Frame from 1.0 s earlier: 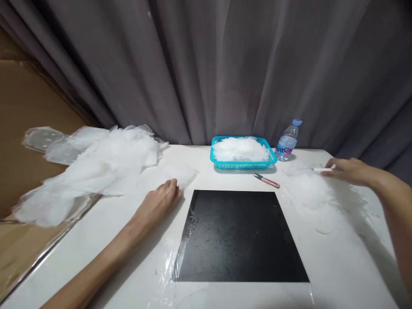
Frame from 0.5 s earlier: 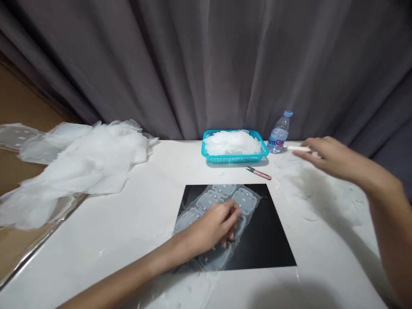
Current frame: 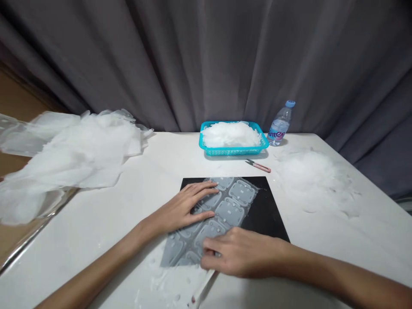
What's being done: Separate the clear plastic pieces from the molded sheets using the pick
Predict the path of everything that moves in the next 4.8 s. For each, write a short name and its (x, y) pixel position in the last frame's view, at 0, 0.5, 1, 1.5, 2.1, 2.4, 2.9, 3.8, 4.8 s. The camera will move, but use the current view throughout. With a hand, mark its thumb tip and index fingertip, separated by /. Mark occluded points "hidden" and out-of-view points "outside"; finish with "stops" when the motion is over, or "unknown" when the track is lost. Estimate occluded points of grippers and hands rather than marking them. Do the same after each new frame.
translucent molded plastic sheet: (209, 229) (230, 232) stops
flat white pick: (203, 288) (266, 290) (244, 194) (243, 204) (242, 207) (243, 208) (241, 210) (248, 205) (262, 193)
clear rounded plastic piece: (221, 183) (216, 192) stops
left hand: (212, 216)/(220, 193) (219, 220)/(219, 209) (215, 216)/(218, 199) (217, 219)/(217, 196) (218, 218)/(219, 195) (218, 218)/(216, 196) (218, 218)/(214, 196) (219, 217)/(218, 194) (219, 216)/(218, 194)
right hand: (209, 274)/(211, 267) (272, 289)/(278, 283) (233, 191)/(233, 203) (224, 206)/(220, 208) (221, 210)/(222, 211) (222, 209)/(222, 211) (222, 208)/(221, 212) (227, 207)/(229, 209) (234, 199)/(236, 202)

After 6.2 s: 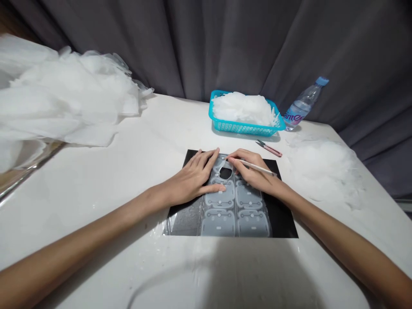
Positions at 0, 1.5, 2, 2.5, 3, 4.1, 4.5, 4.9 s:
flat white pick: (253, 166) (254, 165) (249, 171) (240, 174) (253, 167) (235, 194) (238, 189) (237, 189)
left hand: (225, 190)/(222, 150) (229, 166)/(233, 161) (234, 176)/(231, 169) (236, 173)/(228, 181) (234, 169)/(229, 177) (225, 180)/(232, 161) (227, 175)/(221, 167) (229, 174)/(222, 177)
right hand: (229, 159)/(227, 163) (237, 180)/(237, 173) (235, 178)/(238, 178) (236, 173)/(236, 170) (239, 173)/(238, 173) (231, 178)/(221, 170) (230, 168)/(230, 168) (230, 170)/(226, 169)

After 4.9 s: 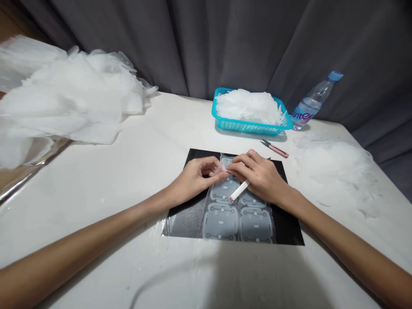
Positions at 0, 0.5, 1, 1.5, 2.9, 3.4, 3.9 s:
flat white pick: (239, 191) (237, 183) (242, 188) (241, 191) (254, 185) (242, 189) (245, 186)
left hand: (230, 175)/(223, 177) (229, 176)/(223, 179) (233, 176)/(224, 176) (230, 177)/(224, 176) (226, 171)/(222, 154) (226, 175)/(227, 158) (229, 172)/(223, 170)
right hand: (233, 170)/(228, 169) (231, 166)/(231, 168) (233, 171)/(230, 169) (233, 172)/(228, 168) (239, 176)/(239, 161) (235, 170)/(232, 168) (242, 165)/(239, 170)

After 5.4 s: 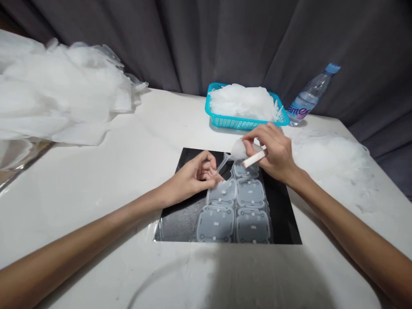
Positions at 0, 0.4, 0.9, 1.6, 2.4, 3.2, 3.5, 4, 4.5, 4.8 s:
flat white pick: (255, 158) (242, 194) (244, 196) (243, 187) (251, 196) (244, 190) (247, 189) (262, 187) stops
pink-handled thread snips: (272, 145) (272, 145) (272, 145) (272, 145) (272, 145) (272, 145) (272, 145) (272, 145) (270, 142) (279, 128)
clear rounded plastic piece: (239, 150) (226, 165) (226, 166) (224, 159) (228, 164) (228, 181) (229, 173) (224, 173) stops
left hand: (222, 184)/(214, 171) (220, 178)/(221, 169) (217, 177)/(223, 173) (213, 169)/(217, 167) (213, 178)/(220, 174) (223, 194)/(231, 194) (222, 189)/(229, 187) (221, 188)/(231, 185) (221, 185)/(230, 182) (219, 179)/(226, 178)
right hand: (247, 140)/(243, 143) (230, 174)/(224, 170) (233, 178)/(229, 174) (235, 170)/(230, 167) (243, 173)/(235, 170) (233, 172)/(225, 164) (239, 168)/(228, 160) (253, 170)/(258, 171) (274, 145)/(274, 148) (282, 134)/(278, 136)

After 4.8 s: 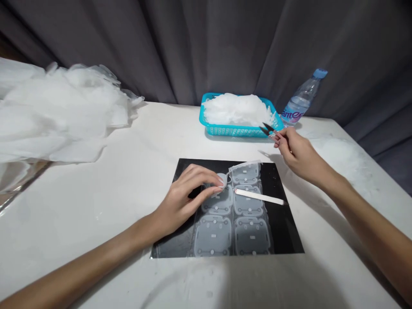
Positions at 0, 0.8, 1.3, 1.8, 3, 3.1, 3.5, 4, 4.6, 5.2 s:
pink-handled thread snips: (274, 134) (242, 193) (240, 193) (240, 193) (239, 192) (239, 192) (239, 192) (271, 143) (271, 147) (275, 149)
clear rounded plastic piece: (220, 182) (224, 184) (224, 185) (225, 185) (226, 186) (226, 186) (226, 186) (225, 185) (235, 187) (230, 191)
left hand: (216, 190)/(223, 189) (220, 195)/(226, 196) (219, 196)/(226, 196) (220, 196)/(226, 196) (221, 197)/(226, 197) (221, 197)/(226, 197) (222, 197)/(226, 197) (220, 197)/(225, 197) (216, 199)/(228, 199) (218, 200)/(227, 197)
right hand: (278, 140)/(274, 142) (242, 201)/(234, 185) (240, 201)/(232, 182) (240, 200)/(232, 181) (240, 199)/(233, 182) (240, 199)/(233, 183) (240, 200)/(233, 184) (269, 151)/(263, 140) (268, 148)/(268, 145) (234, 200)/(229, 195)

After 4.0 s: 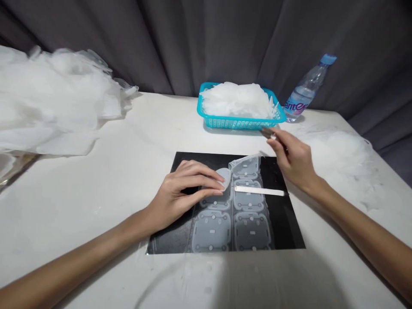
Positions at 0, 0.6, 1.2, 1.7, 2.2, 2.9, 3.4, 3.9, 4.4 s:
clear rounded plastic piece: (223, 179) (234, 181) (228, 186) (227, 185) (227, 184) (231, 183) (226, 175) (218, 188) (217, 195)
left hand: (217, 193)/(223, 193) (213, 194)/(226, 195) (215, 196)/(225, 192) (219, 198)/(223, 193) (218, 197)/(222, 194) (216, 187)/(216, 186) (214, 190)/(218, 193) (206, 174)/(199, 174) (225, 189)/(223, 175)
right hand: (269, 144)/(263, 133) (268, 142)/(269, 138) (232, 196)/(227, 190) (233, 197)/(227, 194) (236, 194)/(227, 190) (242, 195)/(237, 200) (237, 169)/(236, 172) (241, 179)/(240, 181) (226, 179)/(224, 169)

